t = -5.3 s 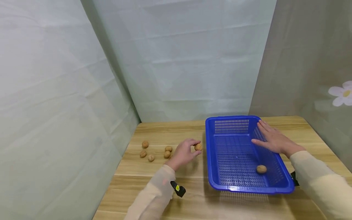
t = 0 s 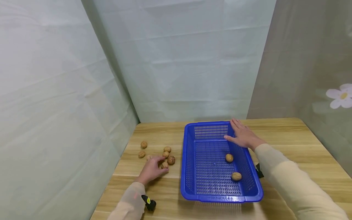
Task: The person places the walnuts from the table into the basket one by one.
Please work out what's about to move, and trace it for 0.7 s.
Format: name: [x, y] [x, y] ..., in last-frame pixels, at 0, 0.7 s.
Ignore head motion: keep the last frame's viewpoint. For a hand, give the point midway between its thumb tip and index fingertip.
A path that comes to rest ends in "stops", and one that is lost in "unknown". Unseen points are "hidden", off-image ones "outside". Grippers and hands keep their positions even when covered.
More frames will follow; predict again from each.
tan walnut: [165, 165] [169, 153]
left hand: [161, 164] [166, 153]

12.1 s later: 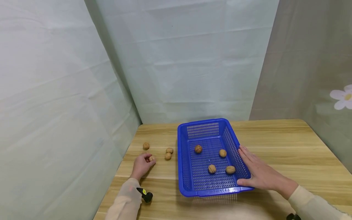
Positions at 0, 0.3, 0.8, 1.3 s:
small pale walnut: [152, 159] [155, 156] [176, 141] [200, 134]
left hand: [148, 159] [151, 156] [173, 141] [197, 134]

